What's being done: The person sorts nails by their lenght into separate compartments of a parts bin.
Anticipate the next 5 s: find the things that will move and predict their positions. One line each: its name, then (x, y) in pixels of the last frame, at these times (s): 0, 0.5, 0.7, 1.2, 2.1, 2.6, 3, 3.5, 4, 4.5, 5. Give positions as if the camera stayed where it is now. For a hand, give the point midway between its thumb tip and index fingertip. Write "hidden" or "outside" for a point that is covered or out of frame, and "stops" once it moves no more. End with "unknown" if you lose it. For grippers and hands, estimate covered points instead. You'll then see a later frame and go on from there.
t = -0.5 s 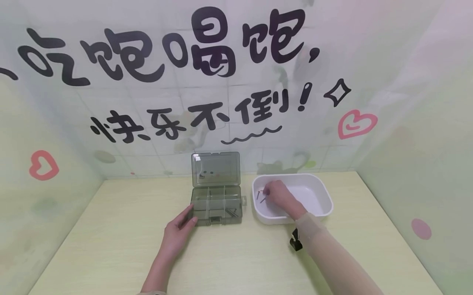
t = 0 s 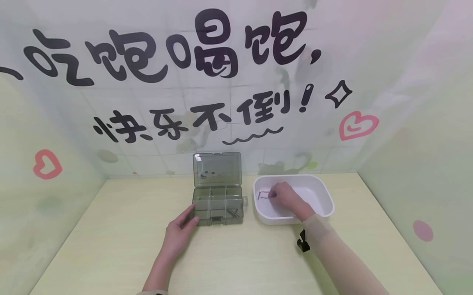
long metal nail: (265, 197) (267, 198) (267, 198) (267, 195) (260, 193) (239, 198) (236, 203) (237, 208) (234, 214) hidden hidden
right hand: (264, 199) (267, 201) (267, 201) (265, 198) (254, 195) (238, 202) (233, 204) (233, 202) (246, 193) (263, 189) (270, 187)

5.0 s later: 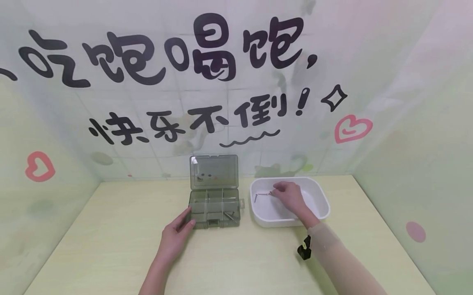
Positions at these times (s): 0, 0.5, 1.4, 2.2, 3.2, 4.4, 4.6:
short metal nail: (272, 194) (272, 194) (271, 195) (270, 196) (260, 193) (224, 200) (221, 202)
right hand: (266, 189) (269, 192) (266, 197) (266, 200) (255, 194) (220, 202) (216, 203)

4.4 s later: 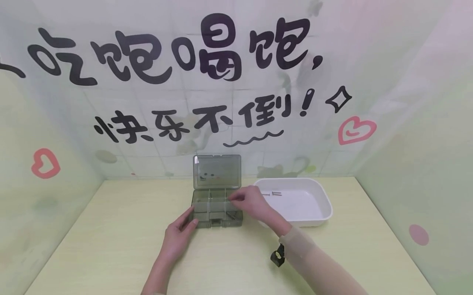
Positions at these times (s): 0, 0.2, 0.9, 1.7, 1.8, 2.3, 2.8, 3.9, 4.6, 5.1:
short metal nail: (228, 200) (224, 201) (221, 215) stops
short metal nail: (277, 195) (277, 195) (277, 195) (277, 195) (277, 195) (277, 195) (277, 195) (277, 195) (272, 193) (264, 191)
right hand: (223, 202) (219, 202) (218, 201) (244, 191) (247, 191) (264, 190) (273, 193) (270, 198) (266, 194) (259, 192)

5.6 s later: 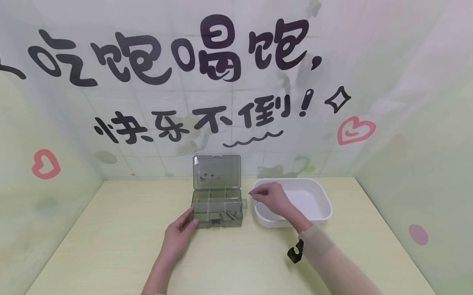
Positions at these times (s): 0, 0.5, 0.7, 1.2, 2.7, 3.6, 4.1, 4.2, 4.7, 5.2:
short metal nail: (251, 193) (236, 198) (226, 201) (218, 204) hidden hidden hidden hidden hidden hidden
right hand: (245, 195) (229, 199) (221, 202) (212, 204) (264, 184) (270, 193) (271, 197) (270, 197) (269, 196) (264, 195)

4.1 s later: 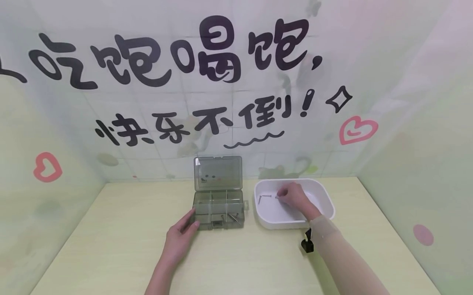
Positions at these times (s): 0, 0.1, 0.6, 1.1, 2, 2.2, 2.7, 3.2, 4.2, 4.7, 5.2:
short metal nail: (278, 197) (278, 197) (275, 195) (271, 194) (260, 195) (255, 197) (240, 200) (222, 206) hidden hidden hidden
right hand: (272, 198) (272, 198) (270, 197) (265, 196) (255, 197) (250, 198) (235, 200) (217, 207) (231, 198) (252, 193) (257, 194)

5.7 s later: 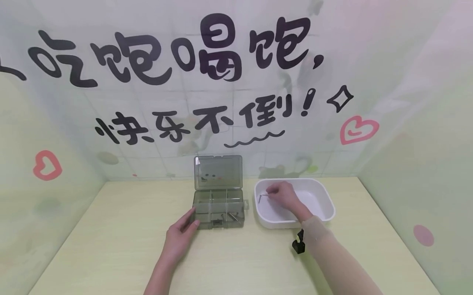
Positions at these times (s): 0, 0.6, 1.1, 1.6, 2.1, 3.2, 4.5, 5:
short metal nail: (265, 195) (265, 195) (265, 197) (264, 194) (262, 194) (236, 195) (223, 213) hidden
right hand: (262, 194) (263, 196) (263, 200) (260, 197) (257, 196) (231, 197) (221, 199) (234, 192)

